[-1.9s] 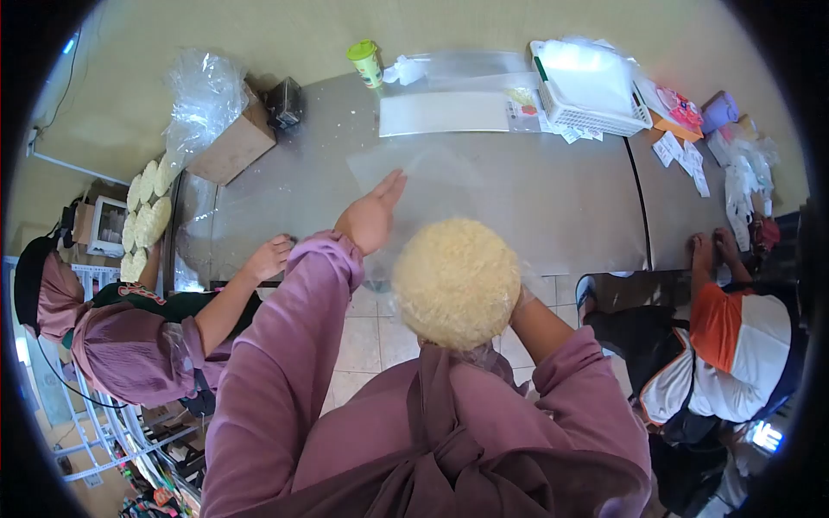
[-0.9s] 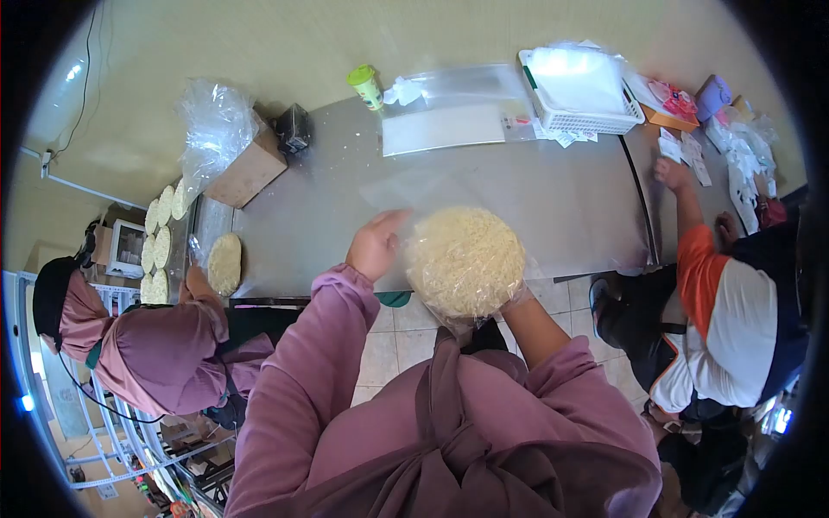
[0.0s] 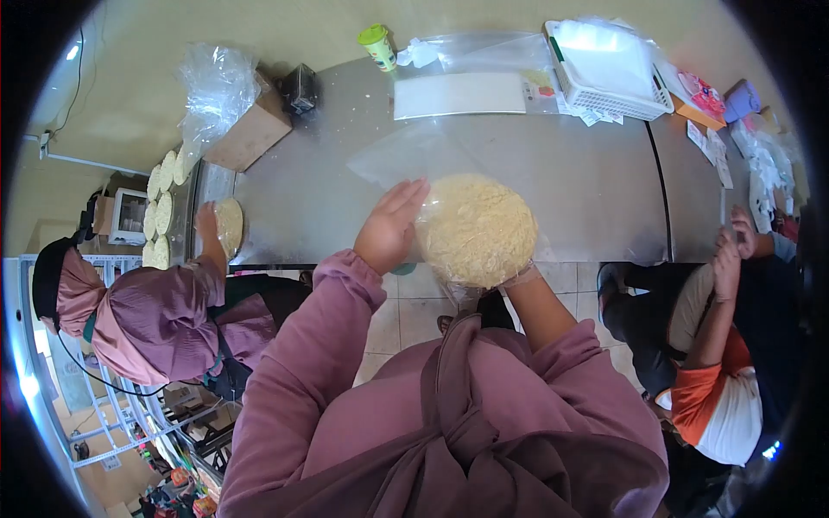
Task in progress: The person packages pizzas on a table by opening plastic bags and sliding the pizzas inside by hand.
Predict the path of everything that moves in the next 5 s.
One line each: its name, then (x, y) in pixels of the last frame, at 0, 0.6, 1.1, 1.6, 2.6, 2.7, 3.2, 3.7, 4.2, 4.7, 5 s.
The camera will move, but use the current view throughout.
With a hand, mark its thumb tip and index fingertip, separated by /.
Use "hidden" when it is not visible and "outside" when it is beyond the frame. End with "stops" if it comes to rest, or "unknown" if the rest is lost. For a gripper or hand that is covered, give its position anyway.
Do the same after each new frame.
cheese pizza: hidden (475, 215) (457, 212) (468, 203) (663, 166) stops
clear plastic bag: (427, 184) (450, 194) (450, 202) (467, 198) (662, 167) stops
clear plastic bag: hidden hidden hidden hidden (609, 57) (610, 58) (598, 83) (430, 156) (351, 235) (316, 357) (317, 378)
left hand: (405, 221)/(429, 188) (423, 238)/(423, 228) (450, 263)/(442, 263) (485, 282)/(480, 274) (464, 186)/(465, 183) (466, 183)/(468, 181) (479, 168)/(479, 157) (411, 205)/(422, 189) (330, 290)/(336, 288) (335, 375)/(322, 374) (333, 395)/(324, 392)

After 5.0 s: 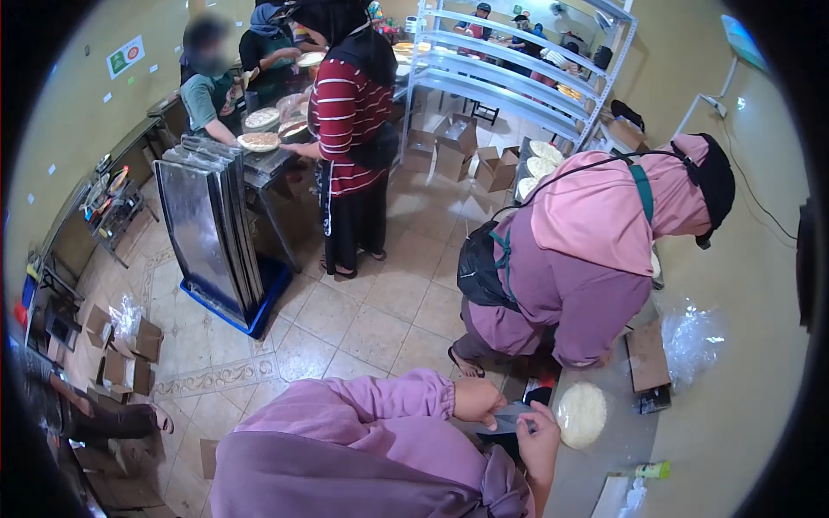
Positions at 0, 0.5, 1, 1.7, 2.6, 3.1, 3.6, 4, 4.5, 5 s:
cheese pizza: (580, 414) (580, 414) (580, 414) (580, 413) (560, 475) outside outside outside outside outside
clear plastic bag: (510, 420) (489, 423) (500, 431) (494, 435) (605, 401) (604, 468) (581, 514) (575, 513) (566, 513) outside
left hand: (491, 428)/(490, 413) (480, 396)/(490, 392) (472, 413)/(498, 418) (468, 415)/(492, 413) (582, 391)/(609, 381) (616, 455)/(638, 457) (587, 505)/(601, 511) (576, 496)/(583, 512) (576, 496)/(580, 495) outside
right hand: (525, 420)/(526, 417) (524, 432)/(532, 415) (531, 450)/(538, 436) (554, 427)/(548, 428) (569, 496)/(565, 483) outside unknown

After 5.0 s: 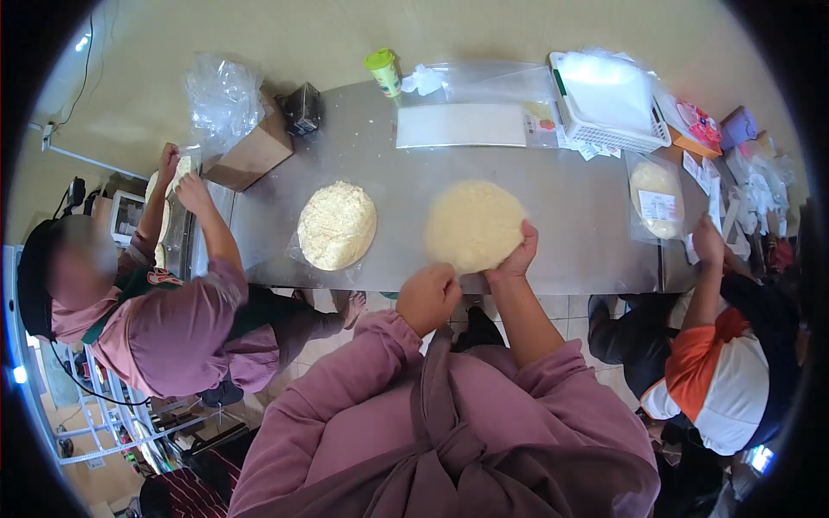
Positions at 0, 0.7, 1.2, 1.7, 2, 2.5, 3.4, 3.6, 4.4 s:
cheese pizza: (475, 227) (526, 217) (659, 203) stops
clear plastic bag: (466, 220) (532, 221) (659, 205) stops
clear plastic bag: hidden hidden hidden hidden (610, 91) (608, 99) (328, 319) (322, 326) (339, 375)
left hand: (454, 282)/(446, 283) (460, 322)/(459, 317) (469, 306)/(474, 301) (496, 225)/(496, 226) (505, 210)/(499, 207) (495, 213)/(492, 192) (322, 327)/(317, 330) (327, 355)/(313, 354) (330, 391)/(336, 380)
right hand: (531, 222)/(499, 201) (587, 252)/(573, 234) (608, 241)/(624, 229) (587, 108)/(592, 102) (585, 113)/(588, 115) (579, 100)/(579, 101) (390, 272)/(386, 247) (316, 352)/(311, 337) (342, 353)/(335, 339)

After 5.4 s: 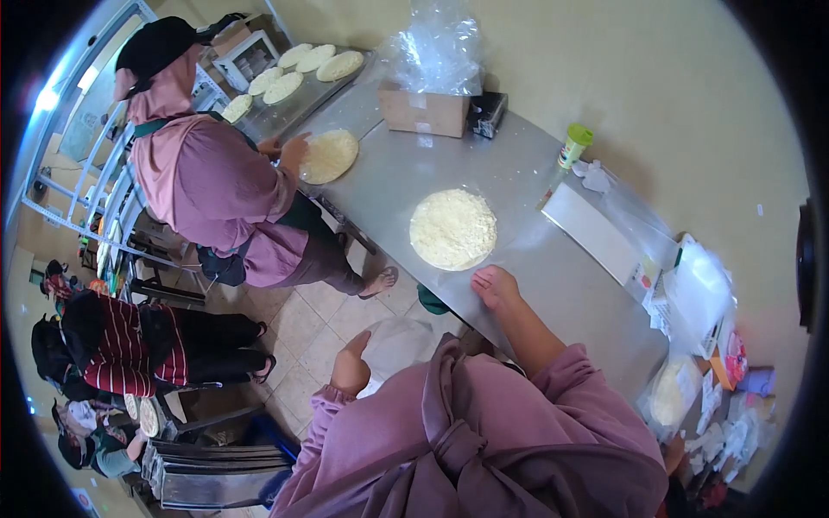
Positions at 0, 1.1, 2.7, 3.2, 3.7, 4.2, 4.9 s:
cheese pizza: (453, 229) (454, 221) hidden hidden (571, 322) (576, 302) (580, 270)
clear plastic bag: (395, 350) (363, 365) (574, 270) (565, 288) (562, 279) (552, 273) (546, 240)
left hand: (358, 360)/(370, 335) (335, 389)/(338, 358) (524, 255)/(547, 226) (536, 268)/(570, 253) (530, 287)/(553, 279) (541, 289)/(544, 284) (542, 277)/(536, 273)
right hand: (481, 266)/(480, 264) (474, 226)/(474, 211) unknown

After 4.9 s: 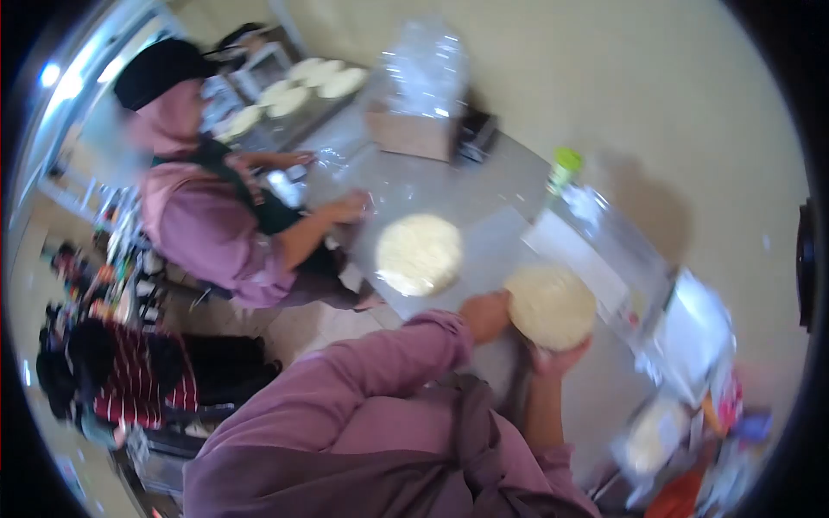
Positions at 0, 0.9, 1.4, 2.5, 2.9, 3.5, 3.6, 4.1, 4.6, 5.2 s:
cheese pizza: (551, 306) (532, 302) (547, 307) (542, 317) (547, 320) (535, 341) (551, 349) (618, 405) (618, 405) hidden
clear plastic bag: (516, 272) (501, 278) (518, 290) (523, 297) (530, 304) (531, 336) (550, 347) (615, 406) (615, 406) hidden
left hand: (507, 310)/(503, 305) (482, 321)/(482, 315) (507, 334)/(502, 330) (498, 328)/(493, 325) (512, 339)/(510, 329) (534, 405)/(543, 401) (539, 417)/(548, 414) (522, 407)/(532, 406) (461, 338)/(467, 330) (433, 363)/(434, 353)
right hand: (593, 334)/(576, 300) (572, 288)/(540, 283) (593, 310)/(571, 289) (577, 330)/(570, 311) (588, 333)/(579, 311) (560, 382)/(560, 361) (575, 390)/(575, 367) (578, 468)/(585, 454) (671, 311)/(649, 273) (580, 208)/(581, 207)

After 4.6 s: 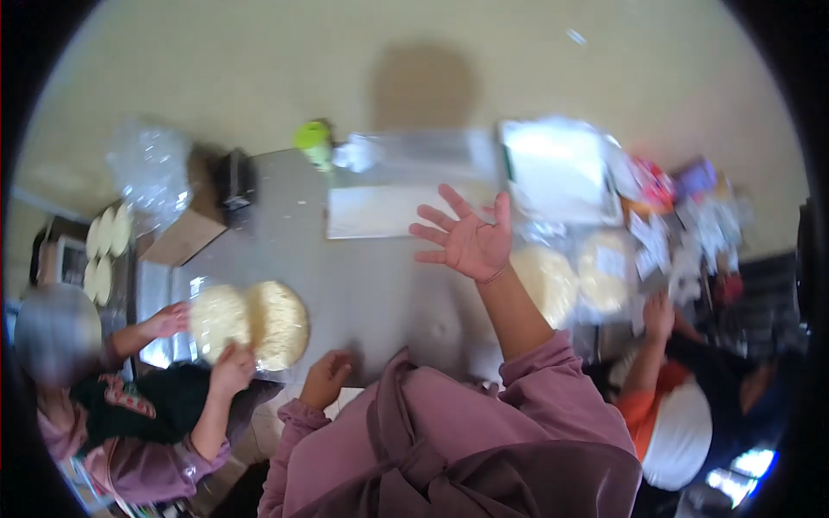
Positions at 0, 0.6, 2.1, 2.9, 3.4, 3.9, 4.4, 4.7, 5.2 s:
crumpled white tissue: (352, 153) (360, 153) outside (150, 471) (130, 452) (116, 447) (82, 418) (69, 388) hidden
left hand: (349, 369)/(349, 357) (349, 405)/(346, 394) outside (144, 472)/(149, 469) (123, 446)/(127, 449) (115, 448)/(110, 440) (74, 414)/(75, 410) (61, 386)/(63, 380) (57, 366)/(58, 360)
right hand: (507, 193)/(445, 187) (363, 158)/(363, 157) outside (151, 477)/(146, 472) (130, 442)/(125, 434) (77, 395)/(78, 390) (54, 348)/(62, 349) (54, 340)/(62, 343) (49, 337)/(55, 342)

